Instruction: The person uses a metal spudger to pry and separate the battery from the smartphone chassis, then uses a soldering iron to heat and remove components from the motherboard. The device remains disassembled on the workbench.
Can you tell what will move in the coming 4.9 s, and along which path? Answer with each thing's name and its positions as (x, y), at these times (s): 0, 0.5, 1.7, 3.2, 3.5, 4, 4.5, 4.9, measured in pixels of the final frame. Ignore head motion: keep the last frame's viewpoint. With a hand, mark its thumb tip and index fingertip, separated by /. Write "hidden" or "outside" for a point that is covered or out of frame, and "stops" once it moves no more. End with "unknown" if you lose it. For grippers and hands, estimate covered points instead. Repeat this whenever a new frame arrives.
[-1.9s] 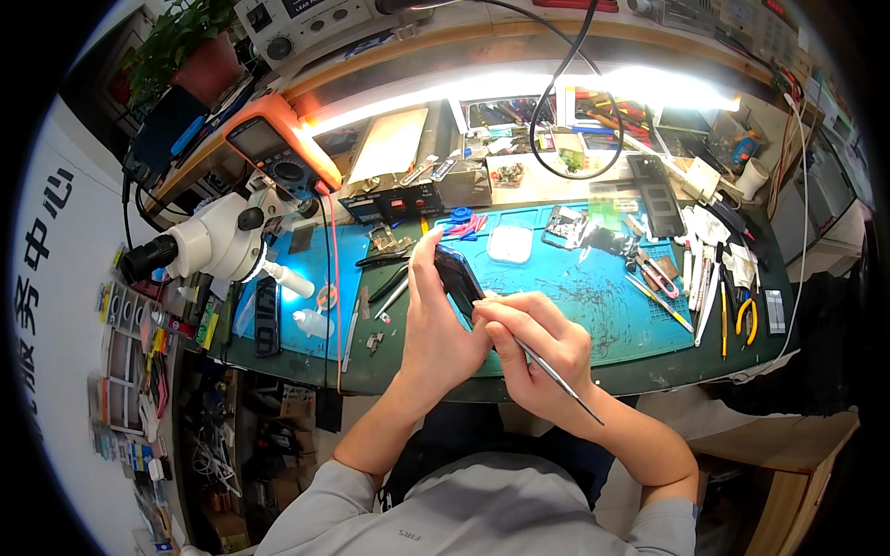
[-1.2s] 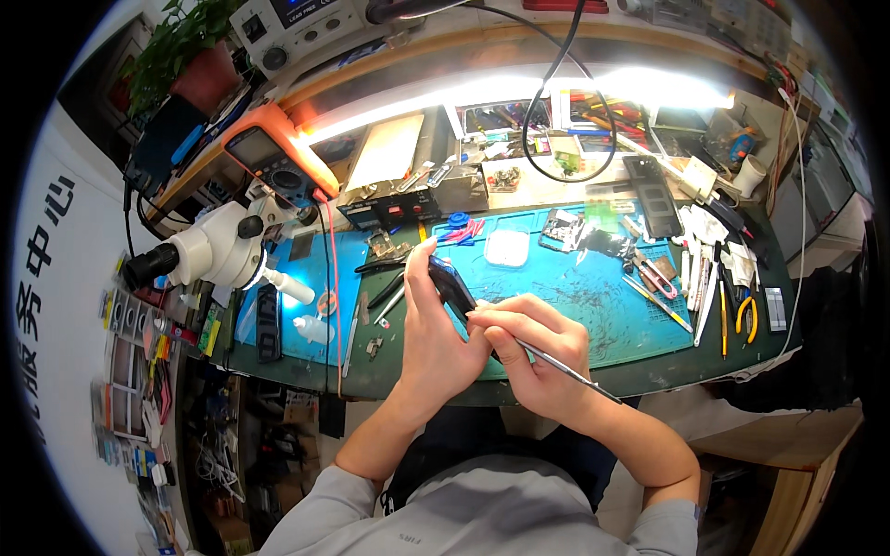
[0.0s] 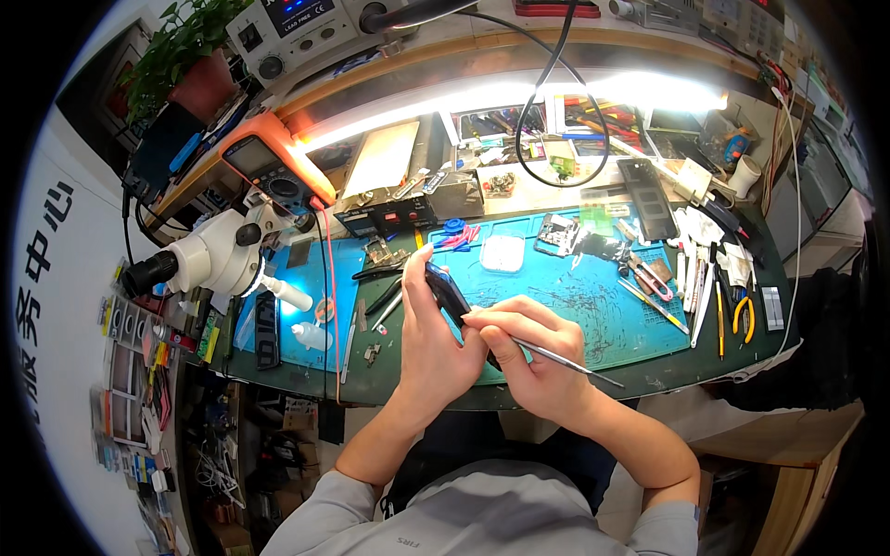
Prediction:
metal spudger: (549, 356) (543, 368) (545, 375) (532, 380) (535, 374) (539, 370) (531, 388) (529, 389)
left hand: (473, 317)/(424, 250) (474, 318)/(425, 244) (472, 318)/(419, 240) (474, 323)/(420, 251) (470, 321)/(419, 252) (472, 321)/(418, 250) (476, 324)/(407, 250) (478, 330)/(400, 255)
right hand: (485, 332)/(473, 320) (482, 333)/(477, 315) (487, 342)/(485, 330) (472, 349)/(476, 326) (474, 344)/(475, 325) (475, 340)/(476, 323) (472, 352)/(477, 330) (470, 354)/(473, 333)

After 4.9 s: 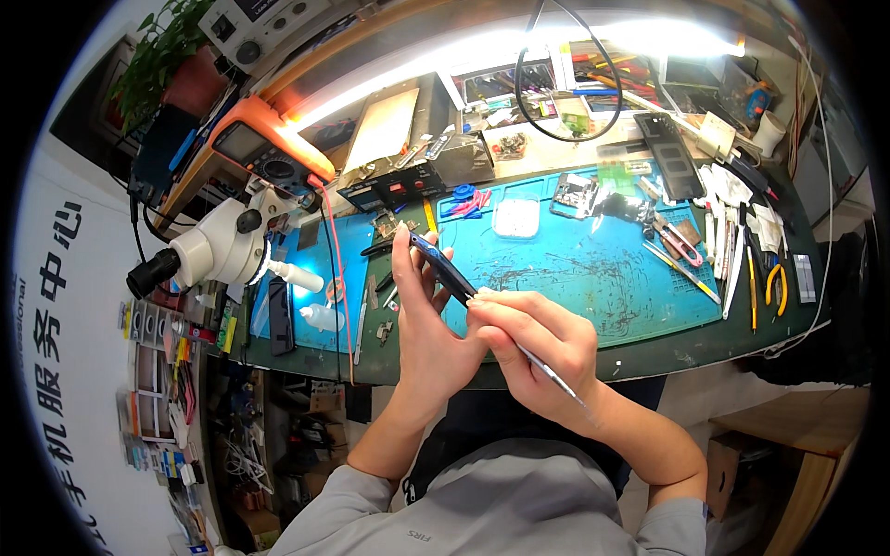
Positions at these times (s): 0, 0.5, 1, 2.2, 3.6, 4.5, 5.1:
metal spudger: (545, 368) (547, 357) (550, 358) (555, 354) (558, 349) stops
right hand: (479, 330)/(480, 307) (483, 325)/(482, 306) (483, 324)/(481, 306) (487, 321)/(485, 307) stops

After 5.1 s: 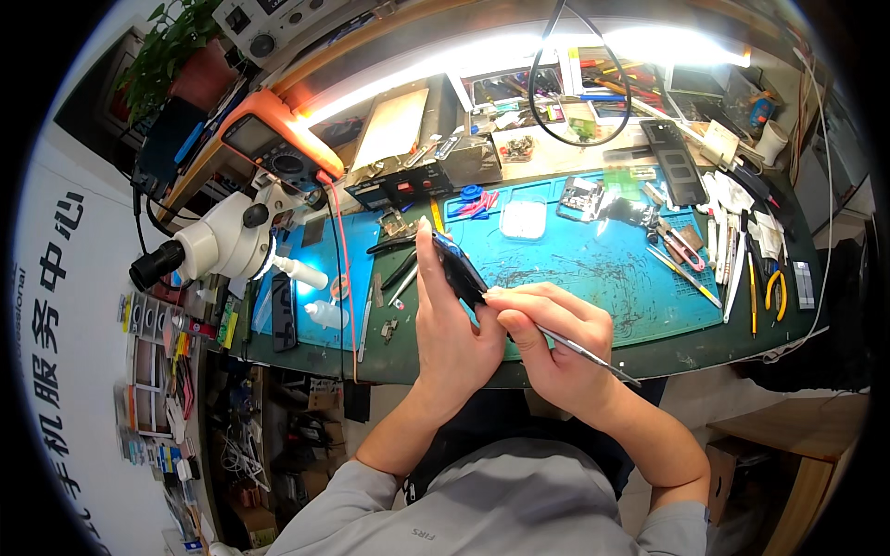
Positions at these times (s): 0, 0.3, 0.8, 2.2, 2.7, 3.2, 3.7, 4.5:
opened smartphone chassis: (462, 272) (462, 272) (464, 273) (510, 252) (537, 247) (577, 309) (542, 307) (542, 307)
metal spudger: (567, 343) (569, 340) (572, 330) (593, 259) (574, 213) (572, 264) (563, 319) (669, 338)
black phone battery: hidden hidden hidden (484, 271) (473, 269) (485, 316) (567, 313) (617, 331)
left hand: (487, 295)/(418, 226) (486, 295)/(418, 226) (491, 295)/(417, 225) (493, 285)/(448, 205) (468, 291)/(449, 225) (448, 313)/(477, 292) (526, 331)/(517, 309) (608, 320)/(605, 335)
right hand: (499, 314)/(498, 299) (500, 314)/(497, 297) (503, 310)/(498, 292) (561, 253)/(544, 234) (552, 227)/(555, 208) (562, 281)/(565, 267) (542, 338)/(567, 343) (630, 336)/(640, 362)

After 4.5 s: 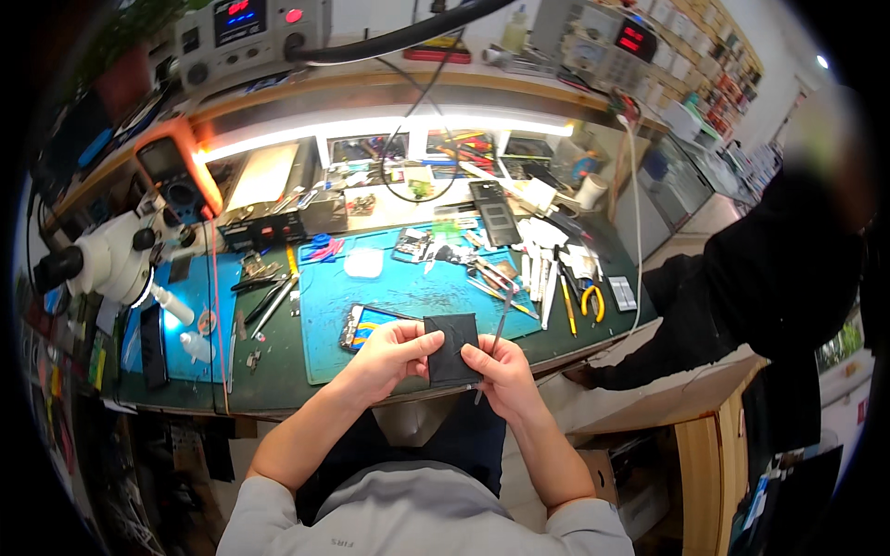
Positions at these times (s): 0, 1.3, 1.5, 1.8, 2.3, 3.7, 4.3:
metal spudger: (495, 343) (588, 325) (557, 361) (531, 328) (506, 308) hidden hidden
black phone battery: (452, 349) (596, 297) (596, 297) (596, 297) hidden hidden hidden
left hand: (441, 334)/(441, 347) (341, 343)/(338, 321) (324, 348)/(332, 335) (310, 324)/(293, 278) (370, 364)/(380, 289) (126, 354)/(113, 354) (237, 438)/(213, 422)
right hand: (462, 345)/(474, 366) (583, 330)/(589, 320) (555, 346)/(564, 331) (539, 340)/(536, 322) (526, 324)/(520, 310) (546, 306)/(566, 281) (339, 443)/(342, 395)

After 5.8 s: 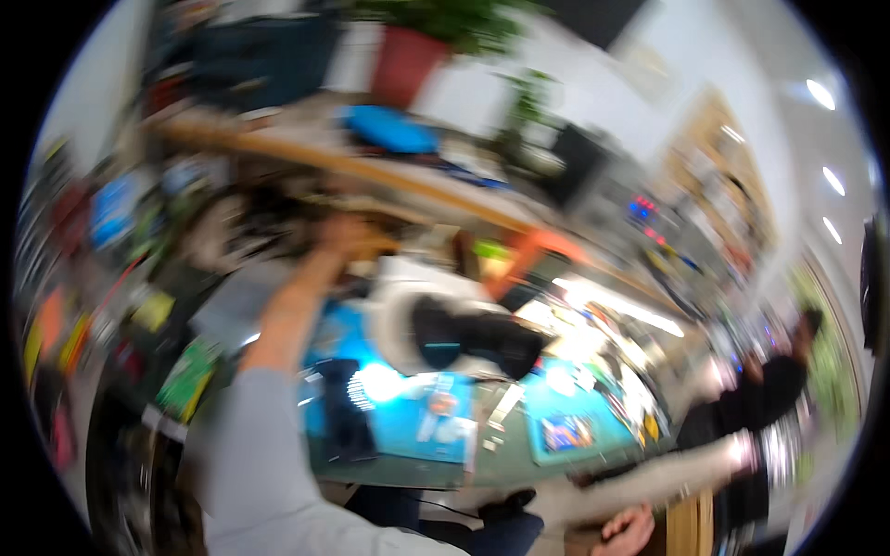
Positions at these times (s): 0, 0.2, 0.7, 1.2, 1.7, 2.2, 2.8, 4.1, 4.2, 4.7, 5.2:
white-labelled phone battery: (656, 422) (656, 422) (656, 422) (656, 422) (656, 422) (656, 422) (656, 422) (656, 422) (656, 422) (653, 422) (658, 447)
green corded soldering-iron-style tool: hidden (639, 530) (630, 534) (633, 527) (636, 519) (640, 512) (636, 473) (601, 503) (604, 491) (610, 449) (638, 434)
left hand: (360, 229)/(354, 229) (351, 216)/(341, 216) (351, 204)/(342, 209) (351, 218)/(349, 220) (347, 213)/(342, 218) (336, 202)/(332, 199) (245, 305)/(243, 301) (609, 507)/(614, 489) (613, 492)/(614, 485) (603, 465)/(620, 451) (648, 449)/(643, 442)
right hand: (647, 509)/(631, 509) (637, 528)/(634, 520) (654, 520)/(647, 513) (664, 494)/(645, 497) (649, 502)/(638, 500) (631, 513)/(628, 509) (628, 474)/(629, 463) (603, 514)/(609, 497) (609, 506)/(614, 493) (647, 427)/(653, 422) (663, 450)/(655, 444)

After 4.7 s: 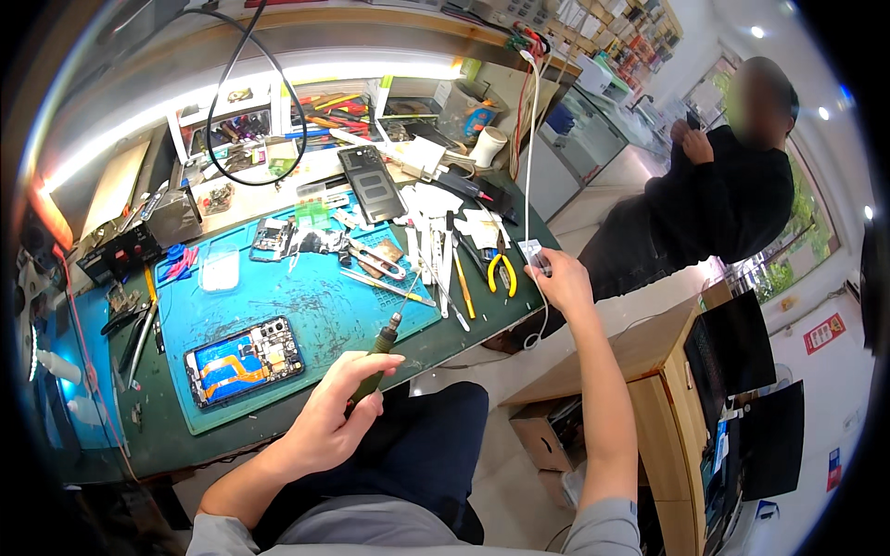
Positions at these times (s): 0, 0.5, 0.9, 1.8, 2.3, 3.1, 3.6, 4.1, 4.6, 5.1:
white-labelled phone battery: (534, 256) (525, 321) (518, 290) (473, 196) (457, 200) (450, 201) (444, 201) (475, 225) (489, 238) (483, 229)
green corded soldering-iron-style tool: (374, 364) (452, 308) (489, 247) (440, 252) (430, 262) (428, 265) (420, 266) (427, 271) (466, 188) (460, 175)
left hand: (373, 400)/(398, 364) (486, 338)/(480, 319) (518, 280)/(504, 273) (471, 206)/(473, 196) (446, 220)/(449, 188) (435, 218)/(449, 198) (419, 215)/(440, 189) (460, 227)/(458, 226) (488, 222)/(460, 238) (488, 212)/(448, 223)
right hand: (531, 266)/(542, 254) (552, 318)/(533, 307) (526, 293)/(516, 285) (485, 214)/(469, 197) (460, 265)/(464, 232) (456, 252)/(463, 210) (454, 259)/(457, 222) (485, 244)/(470, 238) (501, 246)/(485, 250) (500, 232)/(480, 236)

